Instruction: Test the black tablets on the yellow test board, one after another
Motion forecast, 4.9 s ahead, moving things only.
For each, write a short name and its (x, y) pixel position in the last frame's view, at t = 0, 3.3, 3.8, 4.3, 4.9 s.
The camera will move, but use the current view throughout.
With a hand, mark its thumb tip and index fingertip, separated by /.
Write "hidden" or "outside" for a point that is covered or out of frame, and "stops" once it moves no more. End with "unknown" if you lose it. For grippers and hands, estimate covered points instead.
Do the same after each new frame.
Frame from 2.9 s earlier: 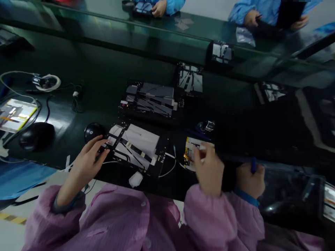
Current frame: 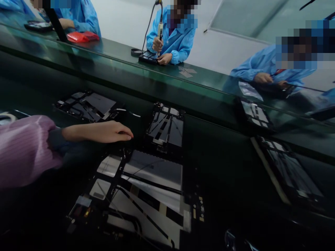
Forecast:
black tablet with exposed back: (140, 199) outside outside outside outside
left hand: (129, 136)/(132, 135) outside unknown

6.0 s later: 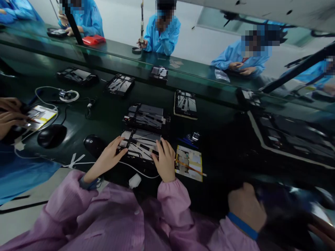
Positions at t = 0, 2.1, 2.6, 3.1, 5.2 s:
black tablet with exposed back: (141, 146) (150, 146) (146, 150) stops
black tablet with pale rim: (186, 104) (186, 104) (186, 104) (186, 104) (164, 78)
yellow test board with flex cable: (189, 163) (189, 163) (189, 163) (190, 164) (188, 137)
left hand: (125, 149)/(125, 139) (119, 147)/(125, 143) (132, 126)/(130, 126) (126, 130)/(125, 127) (156, 87)/(157, 83)
right hand: (156, 152)/(156, 142) (187, 156)/(183, 157) (184, 145)/(177, 145) (184, 148)/(180, 149) unknown

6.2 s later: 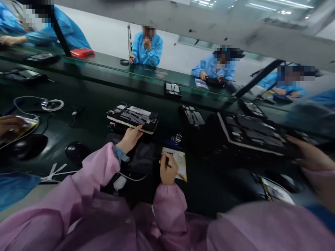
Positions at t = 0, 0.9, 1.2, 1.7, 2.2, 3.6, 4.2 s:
left hand: (141, 126)/(140, 126) (166, 157)/(169, 156) (165, 151)/(170, 149) (159, 153)/(169, 150) (158, 156)/(161, 158) (161, 156)/(160, 158) (161, 156)/(161, 157)
right hand: (165, 156)/(161, 156) (187, 146)/(183, 142) (182, 176)/(179, 171) (167, 162)/(164, 162) (166, 166)/(164, 168) (166, 165)/(163, 165) (167, 165)/(164, 165)

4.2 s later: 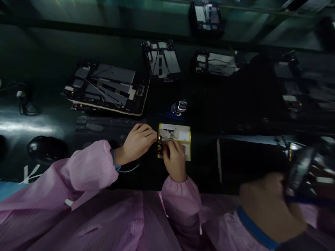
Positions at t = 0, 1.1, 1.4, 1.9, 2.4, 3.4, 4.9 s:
left hand: (156, 138)/(156, 139) (155, 138)/(155, 139) (155, 138)/(156, 138) (158, 138)/(157, 139) (158, 139)/(157, 139) (154, 147)/(155, 147) (146, 144)/(147, 143)
right hand: (166, 146)/(162, 146) (199, 159)/(188, 153) (164, 146)/(160, 142) (165, 147)/(161, 141) (165, 147)/(160, 141) (184, 164)/(187, 151) (154, 143)/(152, 149)

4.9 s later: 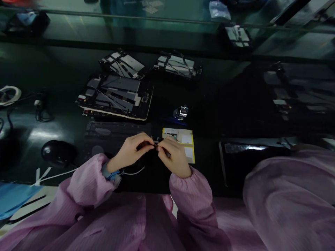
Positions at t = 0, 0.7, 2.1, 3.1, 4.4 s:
yellow test board with flex cable: (178, 145) (178, 145) (179, 145) (173, 151) (176, 147)
left hand: (153, 146)/(153, 146) (153, 149)/(154, 149) (153, 149)/(155, 150) (84, 153)/(85, 141) (83, 137)/(88, 129)
right hand: (159, 146)/(158, 152) (159, 150)/(156, 154) (159, 151)/(158, 156) (147, 163)/(148, 151) (187, 137)/(179, 134)

